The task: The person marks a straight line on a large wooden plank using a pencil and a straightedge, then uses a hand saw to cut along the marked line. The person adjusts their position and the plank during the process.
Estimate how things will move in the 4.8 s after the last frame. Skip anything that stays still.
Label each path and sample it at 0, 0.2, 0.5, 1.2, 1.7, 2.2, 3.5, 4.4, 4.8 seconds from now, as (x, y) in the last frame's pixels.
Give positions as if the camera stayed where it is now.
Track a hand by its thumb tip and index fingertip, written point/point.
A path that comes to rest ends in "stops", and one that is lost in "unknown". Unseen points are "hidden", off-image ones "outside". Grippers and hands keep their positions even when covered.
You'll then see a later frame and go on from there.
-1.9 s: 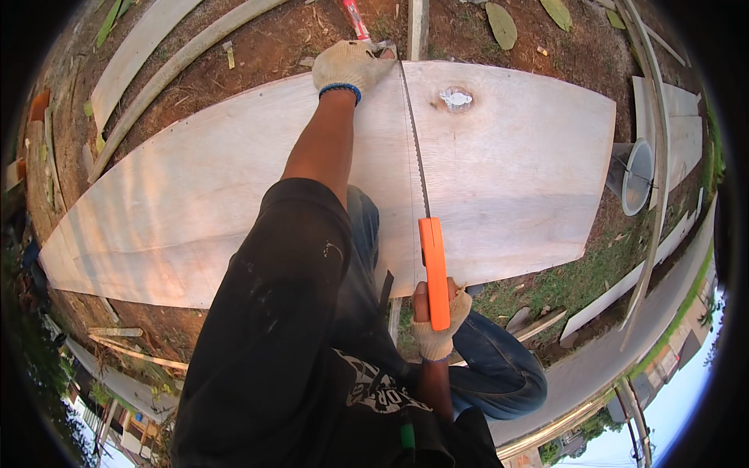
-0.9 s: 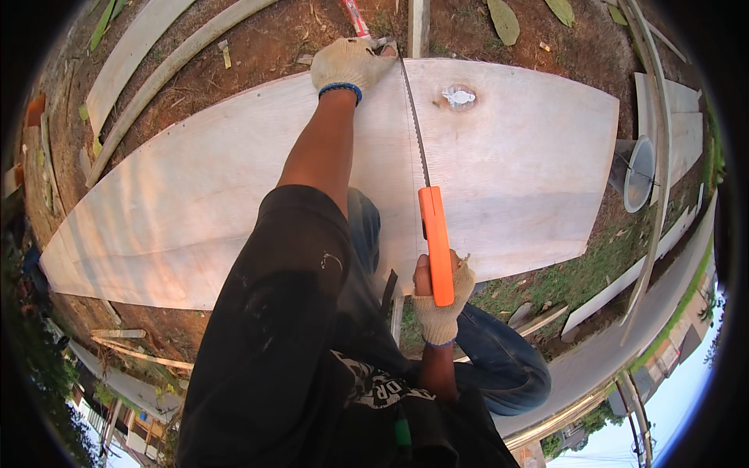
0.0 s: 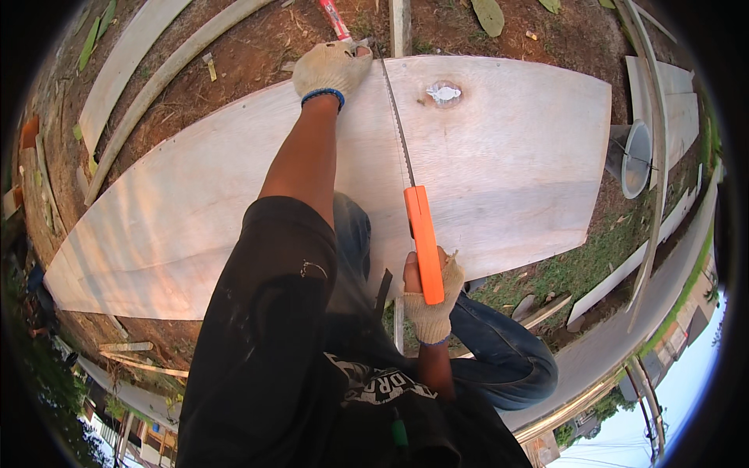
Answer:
hand saw with orange handle: (417, 197) (404, 118) (410, 156) (412, 163) (412, 201) (416, 221) (409, 168) (411, 199) (411, 174)
left hand: (362, 50)/(346, 53) (361, 48)/(349, 54) (355, 47)/(345, 52) (356, 47)/(346, 51) (293, 66)/(281, 73) (293, 68)/(284, 74) (299, 66)/(291, 69) (300, 69)/(291, 74) (294, 67)/(285, 73)
right hand: (408, 241)/(413, 248) (404, 189)/(411, 197) (406, 214)/(410, 218) (405, 211)/(411, 219) (405, 242)/(411, 246) (408, 257)/(412, 264) (402, 217)/(405, 222) (401, 210)/(410, 207) (402, 234)/(408, 239)

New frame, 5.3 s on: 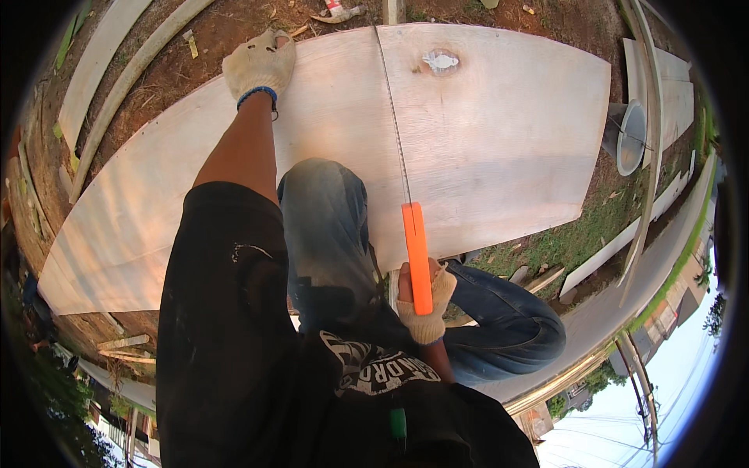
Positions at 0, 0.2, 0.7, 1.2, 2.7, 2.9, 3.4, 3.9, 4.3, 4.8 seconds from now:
hand saw with orange handle: (412, 213) (404, 128) (404, 81) (413, 148) (420, 191) (424, 104) (413, 134) (416, 174) (411, 133) (408, 118)
left hand: (284, 35)/(276, 39) (289, 32)/(278, 35) (294, 30)/(284, 34) (290, 34)/(280, 37) (286, 35)/(276, 40) (305, 26)/(292, 30) (295, 121)/(245, 82) unknown
right hand: (405, 244)/(411, 249) (397, 190)/(402, 196) (399, 171)/(405, 169) (405, 227)/(412, 231) (414, 240)/(420, 244) (416, 189)/(423, 197) (409, 202)/(416, 204) (411, 224)/(417, 221) (404, 195)/(410, 193) (399, 174)/(409, 167)

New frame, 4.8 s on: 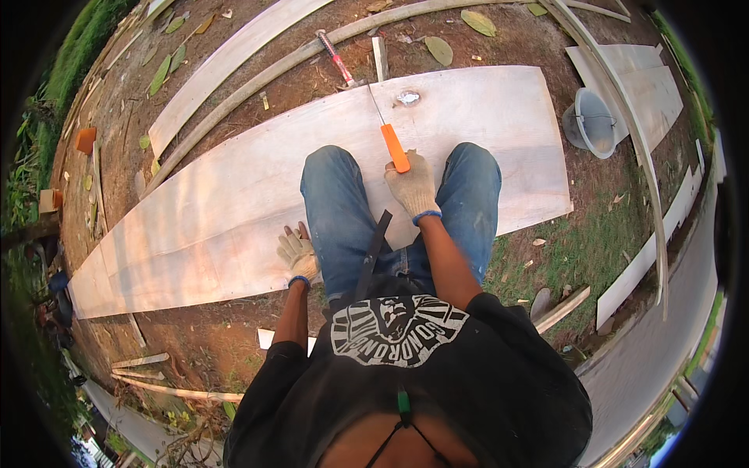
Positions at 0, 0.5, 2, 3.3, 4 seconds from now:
hand saw with orange handle: (387, 130) (378, 116) (383, 113) (383, 141) (387, 132)
left hand: (314, 241)/(298, 219) (310, 246)/(295, 225) (414, 137)/(382, 112) (415, 169)/(382, 133) (427, 167)/(393, 126)
right hand: (388, 167)/(396, 165) (378, 148)/(391, 148) (368, 138)/(377, 115) (378, 164)/(388, 136) (376, 162)/(384, 134)

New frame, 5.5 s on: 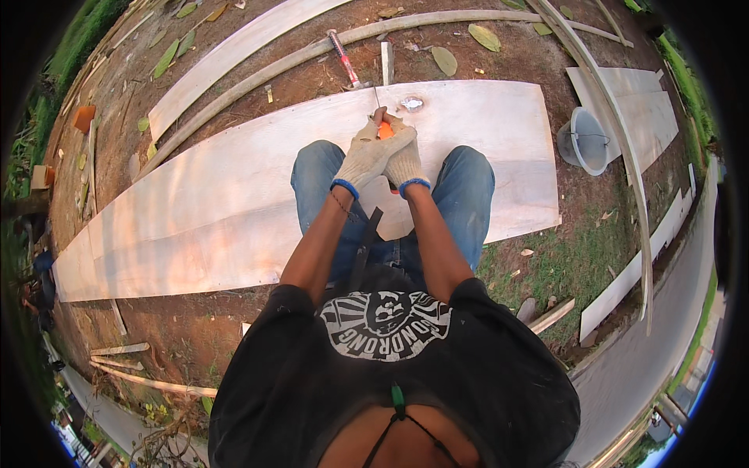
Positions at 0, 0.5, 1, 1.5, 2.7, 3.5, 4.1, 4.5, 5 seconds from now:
hand saw with orange handle: (382, 117) (396, 145) (388, 116) (393, 139) (395, 133) (393, 121) (392, 127) (388, 122) (396, 136)
left hand: (414, 139)/(391, 115) (422, 176)/(394, 134) (412, 140)/(394, 117) (418, 160)/(393, 125) (421, 159)/(399, 127) (422, 141)/(403, 120) (422, 145)/(397, 120) (424, 152)/(399, 126) (428, 157)/(404, 132)
right hand: (374, 143)/(382, 125) (379, 166)/(390, 142) (376, 149)/(386, 127) (376, 158)/(386, 145) (377, 154)/(386, 133) (383, 142)/(391, 127) (378, 152)/(388, 129) stops

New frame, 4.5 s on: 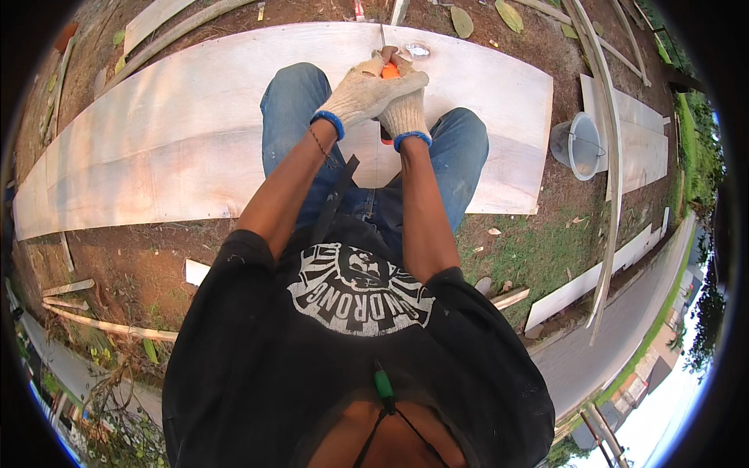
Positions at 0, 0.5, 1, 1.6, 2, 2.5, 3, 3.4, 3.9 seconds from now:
hand saw with orange handle: (386, 58) (392, 75) (388, 67) (386, 54) (388, 65) (391, 70) (391, 85) (391, 87) (392, 68)
left hand: (421, 99)/(396, 67) (426, 104)/(402, 74) (425, 107)/(396, 68) (410, 84)/(395, 64) (423, 103)/(403, 73) (419, 97)/(401, 62) (413, 119)/(398, 78) (414, 122)/(398, 79) (422, 108)/(403, 67)

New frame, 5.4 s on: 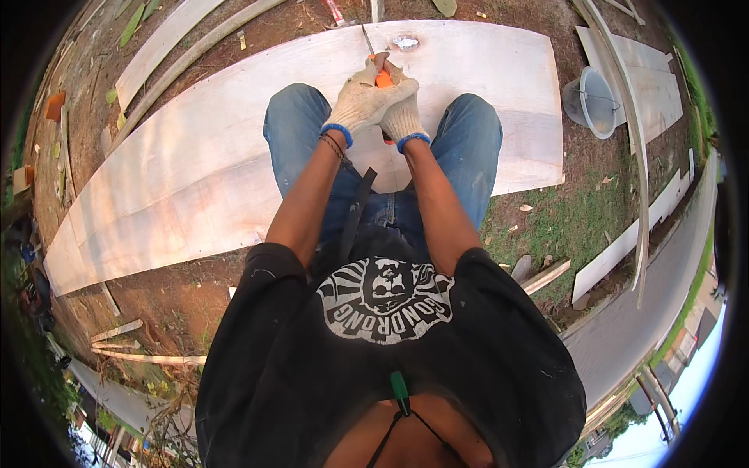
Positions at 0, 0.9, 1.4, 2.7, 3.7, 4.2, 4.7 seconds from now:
hand saw with orange handle: (377, 62) (371, 67) (380, 85) (368, 64) (382, 98) (382, 92) (389, 89)
left hand: (415, 106)/(390, 72) (413, 101)/(389, 71) (423, 124)/(398, 80) (385, 89)/(366, 61) (398, 135)/(376, 95) (390, 157)/(365, 115) (286, 147)/(268, 134)
right hand: (370, 94)/(378, 77) (361, 81)/(371, 61) (369, 113)/(379, 91) (350, 92)/(365, 68) (365, 123)/(374, 96) (374, 129)/(381, 92) (394, 127)/(397, 89)

